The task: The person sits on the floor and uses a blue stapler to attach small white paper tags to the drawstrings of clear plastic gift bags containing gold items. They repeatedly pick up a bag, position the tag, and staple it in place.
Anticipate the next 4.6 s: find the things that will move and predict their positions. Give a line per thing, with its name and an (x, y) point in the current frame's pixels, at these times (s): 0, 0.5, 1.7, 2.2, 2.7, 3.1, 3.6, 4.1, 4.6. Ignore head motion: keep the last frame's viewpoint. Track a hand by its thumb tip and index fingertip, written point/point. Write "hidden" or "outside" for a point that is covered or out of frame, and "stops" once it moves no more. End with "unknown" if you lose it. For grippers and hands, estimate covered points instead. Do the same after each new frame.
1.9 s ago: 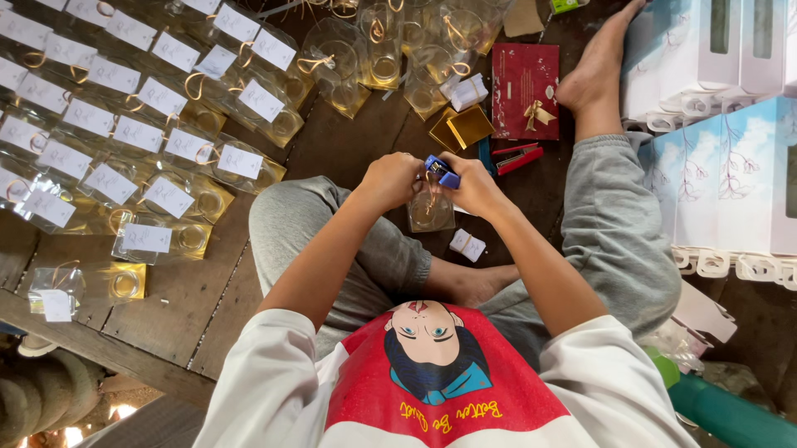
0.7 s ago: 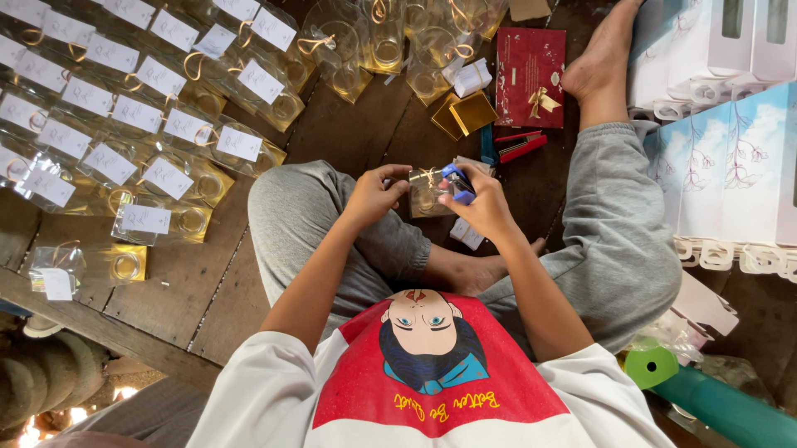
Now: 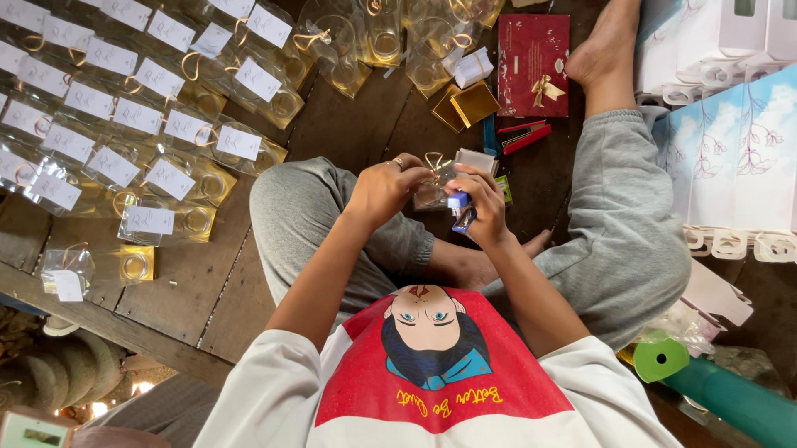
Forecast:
blue stapler: (461, 210) (455, 215) (463, 179) (462, 179) (493, 165) (504, 150) (514, 170) (508, 164) (443, 164)
right hand: (444, 187)/(448, 183) (445, 188)/(444, 184) (446, 182)/(452, 171) (445, 184)/(450, 173) (496, 161)/(502, 129) (494, 166)/(501, 140) (535, 146)/(518, 135) (515, 144)/(509, 129) (438, 158)/(434, 160)

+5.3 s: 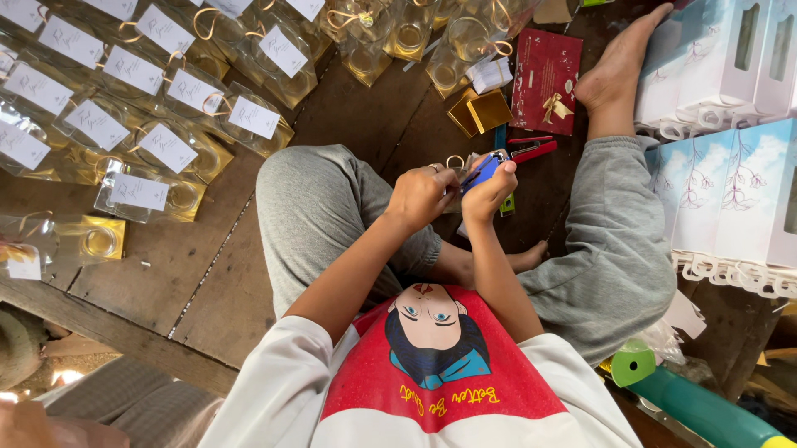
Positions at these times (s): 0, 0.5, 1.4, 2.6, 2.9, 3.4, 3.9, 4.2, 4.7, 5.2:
blue stapler: (483, 172) (485, 171) (483, 175) (461, 193) (456, 192) (467, 184) (472, 217) (485, 225) (503, 226) (520, 216)
clear gift bag with gold base: (453, 187) (454, 186) (457, 188) (434, 201) (439, 199) (438, 197) (456, 192) stops
small white paper tag: hidden hidden hidden hidden hidden hidden (436, 235) (450, 236) (474, 233) (491, 228)
left hand: (453, 195)/(451, 187) (455, 196)/(452, 187) (465, 207)/(454, 192) (440, 221)/(436, 179) (443, 214)/(448, 169) (447, 216)/(442, 161) (428, 177)/(466, 188) (451, 193)/(474, 203) (479, 209)/(492, 216) (453, 206)/(448, 191)
right hand: (515, 162)/(471, 171) (512, 158)/(471, 169) (511, 161)/(467, 174) (489, 188)/(449, 185) (483, 188)/(445, 188) (496, 172)/(453, 177) (444, 228)/(453, 204) (458, 226)/(470, 216) (473, 228)/(480, 220) (501, 219)/(502, 212)

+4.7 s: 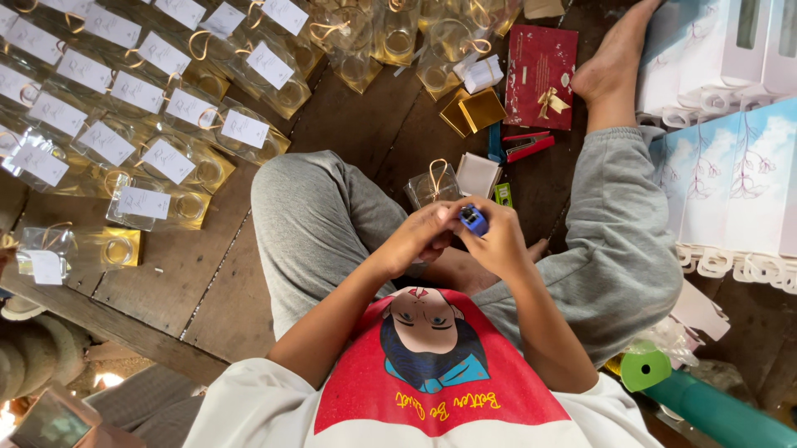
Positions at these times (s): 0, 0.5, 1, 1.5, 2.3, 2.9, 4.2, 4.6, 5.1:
blue stapler: (473, 220) (491, 209) (454, 188) (476, 174) (445, 184) (446, 178) (577, 212) (533, 166) (427, 55)
clear gift bag with gold base: (432, 188) (435, 192) (430, 198) (434, 196) (429, 195) (427, 193) (391, 176) (153, 200) (196, 242)
small white paper tag: (446, 229) (465, 223) (445, 209) (445, 205) hidden hidden (396, 175) (146, 197) (190, 243)
left hand: (448, 204)/(467, 211) (431, 203)/(426, 189) (430, 198)/(430, 193) (434, 199)/(429, 196) (423, 188)/(421, 190) (434, 206)/(425, 153) (392, 207)/(361, 153) (163, 218)/(88, 193) (205, 258)/(150, 243)
right hand: (445, 223)/(450, 215) (474, 214)/(473, 207) (443, 187)/(431, 171) (448, 180)/(462, 168) (473, 170)/(438, 176) (475, 157)/(437, 178) (630, 216)/(587, 200) (513, 149)/(524, 144) (430, 68)/(433, 28)

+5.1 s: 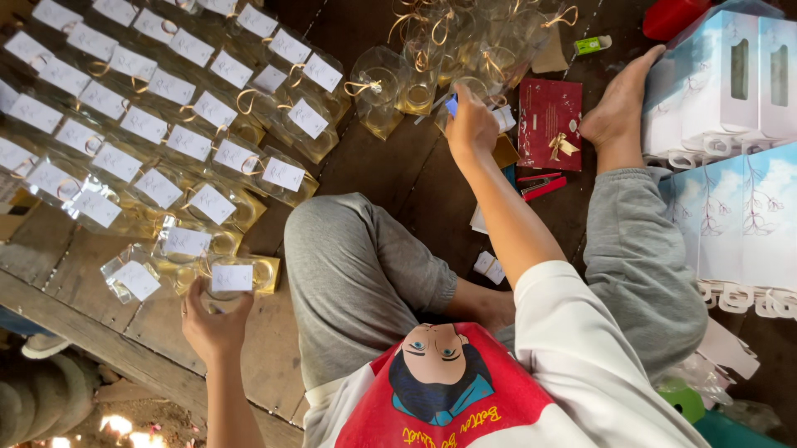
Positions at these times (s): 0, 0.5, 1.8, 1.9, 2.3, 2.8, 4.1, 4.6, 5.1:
blue stapler: (452, 107) (491, 217) (504, 245) (504, 244) (500, 246) (511, 262) (517, 260) (541, 261) (467, 239)
clear gift bag with gold base: (467, 105) (453, 212) (457, 235) (456, 235) (458, 232) (455, 234) (454, 238) (458, 239) (452, 245)
left hand: (246, 292)/(198, 278) (270, 264)/(265, 255) (436, 228)/(427, 234) (440, 225)/(433, 230) (442, 222)/(435, 226) (442, 229)/(428, 237) (427, 238)/(430, 223) (435, 232)/(440, 219) (444, 237)/(444, 226)
right hand: (454, 118)/(458, 85) (484, 218)/(473, 213) (476, 221)/(483, 229) (473, 224)/(483, 232) (468, 225)/(480, 228) (478, 239)/(485, 252) (490, 237)/(491, 240) (518, 238)/(516, 232) (459, 250)/(466, 235)

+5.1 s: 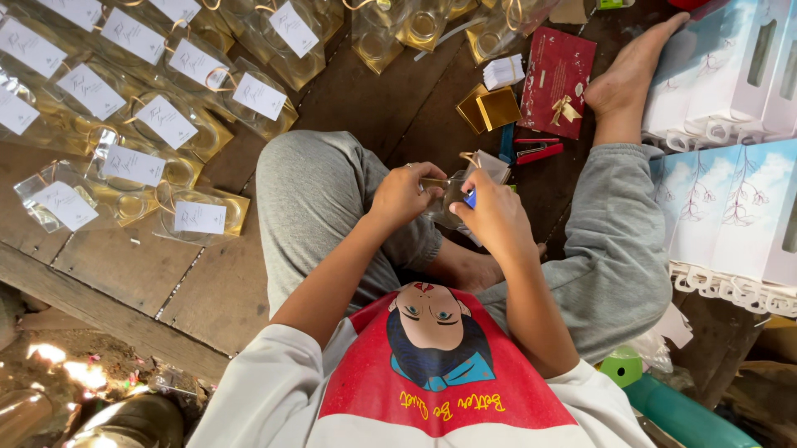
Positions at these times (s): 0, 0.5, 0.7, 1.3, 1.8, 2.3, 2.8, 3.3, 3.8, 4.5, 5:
blue stapler: (470, 198) (463, 185) (454, 189) (452, 192) (477, 190) (482, 189) (483, 191) (495, 187) (536, 209) (496, 198) (488, 188)
clear gift bag with gold base: (448, 202) (444, 200) (436, 195) (439, 196) (449, 194) (455, 196) (459, 194) (471, 185) (477, 188) (476, 182) (475, 180)
left hand: (441, 192)/(442, 180) (440, 188)/(440, 176) (434, 185)/(433, 167) (435, 183)/(430, 156) (432, 176)/(422, 155) (447, 188)/(440, 148) (445, 215)/(452, 175) (473, 207)/(454, 174) (456, 209)/(444, 167) (455, 187)/(447, 163) (459, 185)/(458, 179)
right hand: (459, 209)/(469, 193) (447, 198)/(453, 173) (447, 197)/(451, 175) (447, 201)/(452, 179) (463, 197)/(469, 170) (462, 193)/(463, 170) (465, 191)/(465, 165) (488, 183)/(482, 174) (524, 214)/(569, 176) (487, 205)/(503, 179) (475, 204)/(495, 169)

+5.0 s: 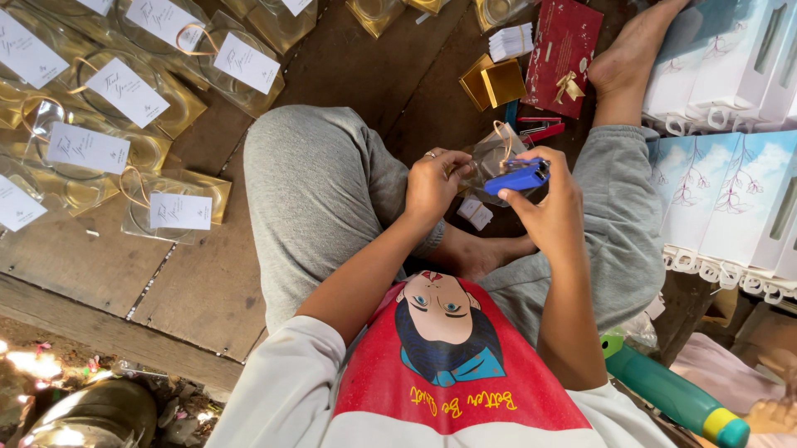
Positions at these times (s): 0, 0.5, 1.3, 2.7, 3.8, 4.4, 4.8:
blue stapler: (517, 177) (501, 175) (507, 191) (497, 188) (496, 188) (660, 179) (540, 169)
left hand: (470, 167)/(470, 160) (472, 169)/(470, 164) (473, 179)/(471, 175) (471, 181)/(470, 178) (485, 199)/(481, 176) (473, 189)/(473, 167) (480, 175)/(485, 168)
right hand: (500, 193)/(527, 157) (485, 187)/(515, 151) (491, 198)/(518, 180) (479, 194)/(512, 182) (476, 185)/(502, 172) (666, 168)/(660, 157) (522, 148)/(519, 152)

